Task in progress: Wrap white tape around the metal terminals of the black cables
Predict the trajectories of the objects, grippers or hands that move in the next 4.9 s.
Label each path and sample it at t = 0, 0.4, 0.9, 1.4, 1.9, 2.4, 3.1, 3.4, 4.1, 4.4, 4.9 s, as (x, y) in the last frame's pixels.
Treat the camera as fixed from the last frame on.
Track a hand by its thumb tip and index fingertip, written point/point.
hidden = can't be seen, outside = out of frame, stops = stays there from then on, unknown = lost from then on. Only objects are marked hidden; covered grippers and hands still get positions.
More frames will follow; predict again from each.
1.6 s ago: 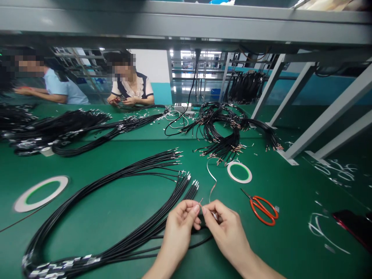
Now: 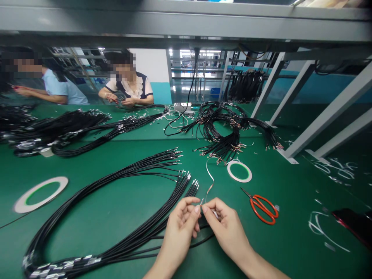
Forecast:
strip of white tape: (214, 213) (213, 217) (213, 217) (213, 220) (211, 201) (211, 205) (209, 204) stops
left hand: (201, 207)/(200, 203) (202, 206)/(201, 210) (202, 206)/(201, 205) (199, 210)/(200, 205) (199, 209)/(202, 205) (198, 208)/(202, 209) (199, 216)/(205, 211) (197, 214)/(203, 209) (198, 213)/(197, 201) (199, 215)/(202, 208) (199, 215)/(207, 205)
right hand: (205, 208)/(203, 216) (205, 214)/(204, 222) (204, 214)/(203, 221) (205, 217)/(203, 222) (215, 210)/(211, 206) (216, 214)/(211, 207) (213, 216)/(207, 208) (216, 215)/(211, 209) (207, 212)/(205, 216) (207, 208)/(205, 215) (208, 208)/(206, 215)

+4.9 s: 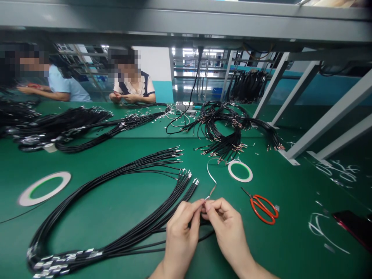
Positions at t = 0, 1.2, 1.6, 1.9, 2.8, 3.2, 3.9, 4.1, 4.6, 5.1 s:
strip of white tape: (207, 201) (206, 203) (207, 206) (209, 208) (215, 211) stops
left hand: (199, 213)/(208, 202) (203, 204)/(204, 205) (202, 200)/(202, 205) (199, 203)/(201, 202) (200, 204)/(202, 208) (201, 203)/(201, 213) (203, 204)/(204, 200) (204, 204)/(205, 201) (202, 201)/(201, 207) (201, 204)/(199, 202)
right hand: (208, 206)/(206, 212) (205, 207)/(203, 212) (205, 209)/(203, 214) (206, 209)/(202, 212) (207, 207)/(204, 214) (206, 207)/(204, 214) (206, 212)/(202, 215) (208, 213)/(202, 214) (207, 214)/(202, 214) (207, 209)/(203, 211)

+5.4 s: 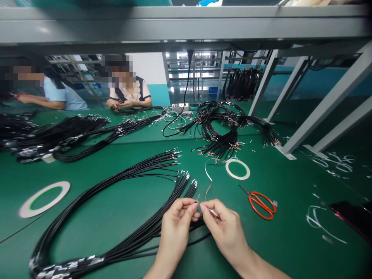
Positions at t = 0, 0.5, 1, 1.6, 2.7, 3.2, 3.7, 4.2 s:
black cable with metal terminal: (197, 201) (197, 202) (196, 204) (197, 205) (203, 207) (202, 205) (201, 206) (200, 208)
strip of white tape: (213, 212) (212, 212) (212, 212) (211, 212) (211, 214) (206, 224) (207, 217) (205, 220)
left hand: (197, 205)/(196, 205) (199, 205)/(198, 206) (199, 204)/(199, 208) (199, 205)/(200, 215) (202, 213)/(206, 213) (201, 215)/(208, 212) (201, 211)/(204, 211) (203, 210)/(202, 214)
right hand: (203, 210)/(200, 213) (204, 209)/(201, 213) (203, 209)/(201, 214) (202, 205)/(199, 213) (213, 194)/(211, 195) (208, 198)/(206, 205) (204, 203)/(203, 206) (204, 205)/(202, 209)

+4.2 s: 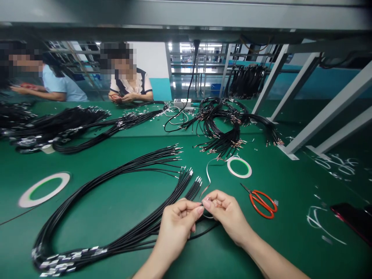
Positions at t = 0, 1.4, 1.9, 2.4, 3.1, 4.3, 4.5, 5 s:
strip of white tape: (206, 216) (203, 204) (202, 204) (204, 202) (208, 208) (223, 200) (219, 203) (208, 210)
left hand: (204, 206)/(203, 211) (204, 205)/(201, 207) (202, 206)/(198, 203) (201, 205)/(199, 206) (197, 203)/(200, 208) (201, 211)/(204, 211) (198, 207)/(202, 216) (197, 207)/(203, 211)
right hand: (206, 201)/(204, 205) (206, 206)/(201, 207) (205, 207)/(200, 208) (207, 207)/(202, 191) (205, 209)/(201, 216) (211, 197)/(214, 189) (205, 202)/(210, 190) (217, 193)/(210, 189)

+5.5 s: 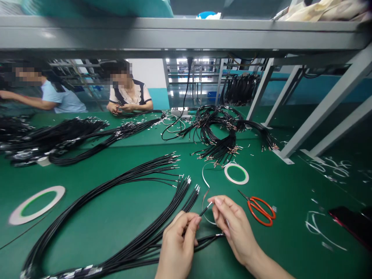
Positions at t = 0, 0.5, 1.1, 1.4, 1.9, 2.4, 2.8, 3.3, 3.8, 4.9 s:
black cable with metal terminal: (203, 212) (202, 212) (201, 214) (201, 211) (200, 215) (197, 206) (201, 209) (204, 211) (208, 210) (209, 209)
strip of white tape: (207, 220) (206, 223) (208, 224) (209, 218) (215, 210) (207, 210) (220, 227) (227, 237) stops
left hand: (198, 220)/(202, 224) (196, 218)/(201, 224) (201, 222)/(202, 217) (196, 219)/(195, 208) (198, 222)/(197, 211) (196, 217)/(197, 206) (199, 219)/(200, 210) (199, 220)/(202, 209) (200, 224)/(209, 215) (200, 224)/(212, 208)
right hand: (217, 198)/(209, 202) (207, 209)/(203, 206) (204, 209)/(206, 213) (212, 203)/(209, 202) (204, 210)/(204, 212) (211, 208)/(204, 205) (210, 212)/(208, 212) (209, 210)/(208, 214) (210, 208)/(211, 216) (209, 208)/(211, 216)

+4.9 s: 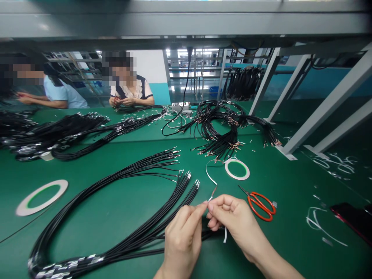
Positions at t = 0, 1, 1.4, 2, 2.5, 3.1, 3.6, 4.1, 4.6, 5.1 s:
black cable with metal terminal: (207, 204) (204, 203) (204, 204) (206, 202) (205, 203) (206, 202) (204, 204) (199, 204) (197, 201) (196, 201)
strip of white tape: (225, 232) (224, 234) (222, 233) (224, 233) (224, 233) (224, 233) (224, 233) (215, 229) (215, 226) (217, 214)
left hand: (199, 219)/(210, 203) (200, 215)/(203, 201) (199, 214)/(202, 201) (201, 215)/(209, 203) (200, 215)/(208, 201) (200, 215)/(209, 202) (202, 213)/(205, 202) (203, 208)/(202, 203) (198, 201)/(199, 207) (200, 206)/(197, 201)
right hand: (208, 203)/(209, 211) (208, 206)/(211, 213) (207, 206)/(208, 212) (208, 204)/(211, 211) (207, 205)/(210, 213) (207, 204)/(211, 212) (207, 203)/(208, 210) (204, 203)/(203, 209) (203, 208)/(205, 218) (204, 207)/(203, 213)

